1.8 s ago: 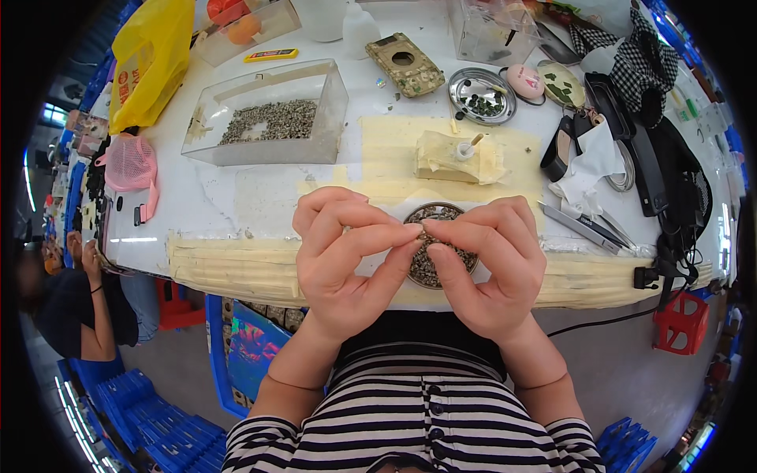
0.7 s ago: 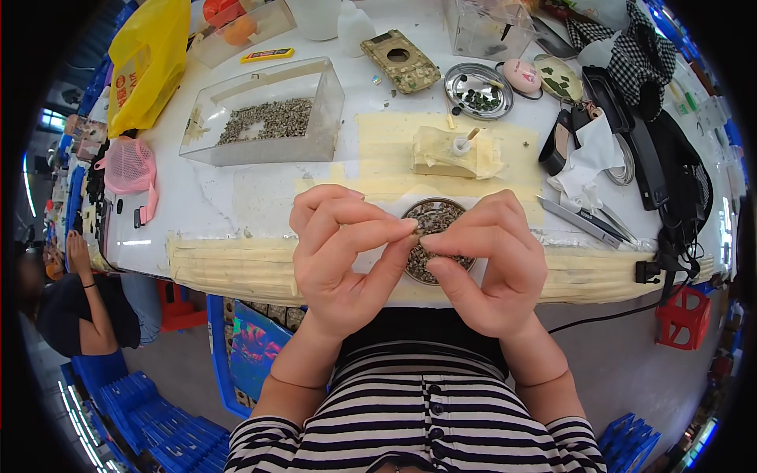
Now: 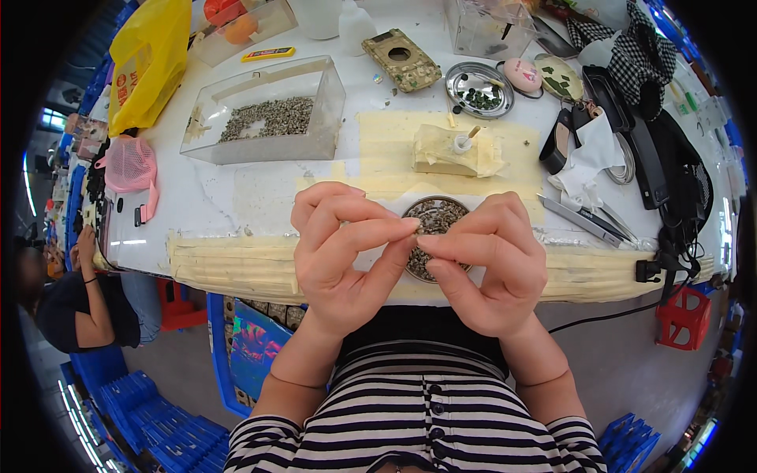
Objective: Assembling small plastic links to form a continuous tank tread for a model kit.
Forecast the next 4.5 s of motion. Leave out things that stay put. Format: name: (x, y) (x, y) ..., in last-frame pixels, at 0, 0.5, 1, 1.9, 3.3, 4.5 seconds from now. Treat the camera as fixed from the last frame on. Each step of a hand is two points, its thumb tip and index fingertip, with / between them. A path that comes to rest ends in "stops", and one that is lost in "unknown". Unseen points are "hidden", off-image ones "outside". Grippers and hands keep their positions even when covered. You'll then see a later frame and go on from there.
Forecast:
right hand: (425, 259)/(426, 239) (420, 249)/(424, 225) (426, 244)/(429, 225) (430, 244)/(434, 229) (436, 250)/(438, 242) (422, 247)/(430, 231)

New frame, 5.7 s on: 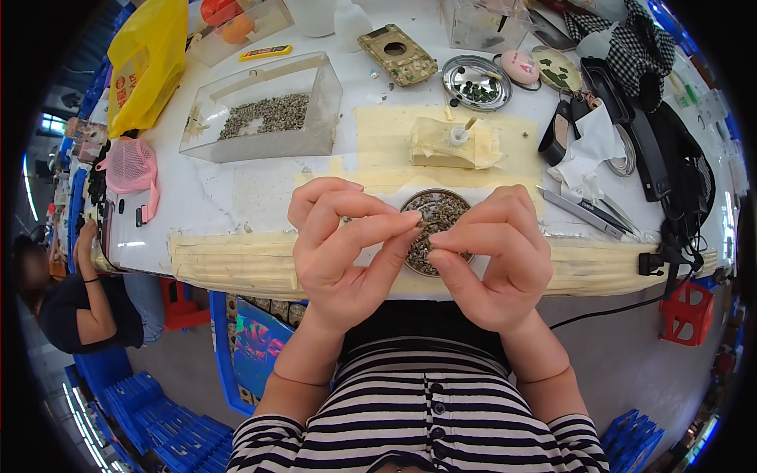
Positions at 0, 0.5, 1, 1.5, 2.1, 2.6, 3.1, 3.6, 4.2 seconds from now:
right hand: (428, 249)/(438, 236) (417, 240)/(427, 225) (424, 236)/(432, 223) (424, 238)/(434, 227) (418, 239)/(428, 224) (424, 238)/(437, 229) stops

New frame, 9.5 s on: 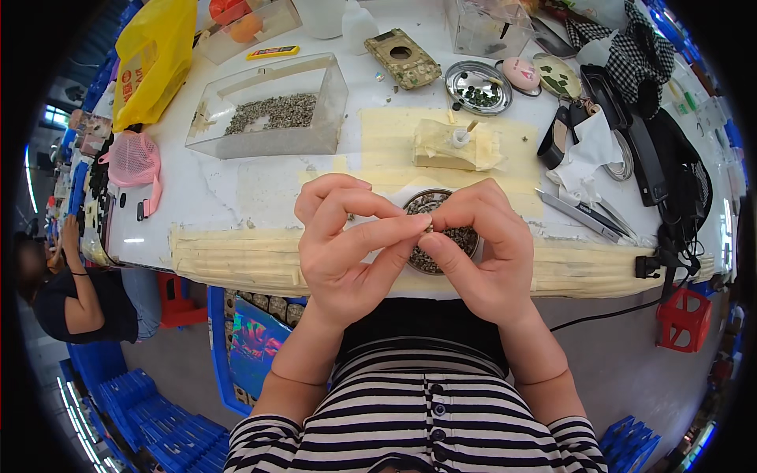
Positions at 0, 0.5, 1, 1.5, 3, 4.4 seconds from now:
right hand: (418, 242)/(431, 227) (422, 237)/(430, 216) (423, 243)/(436, 225) (413, 241)/(422, 219) (433, 221)/(431, 215) (440, 221)/(439, 215)

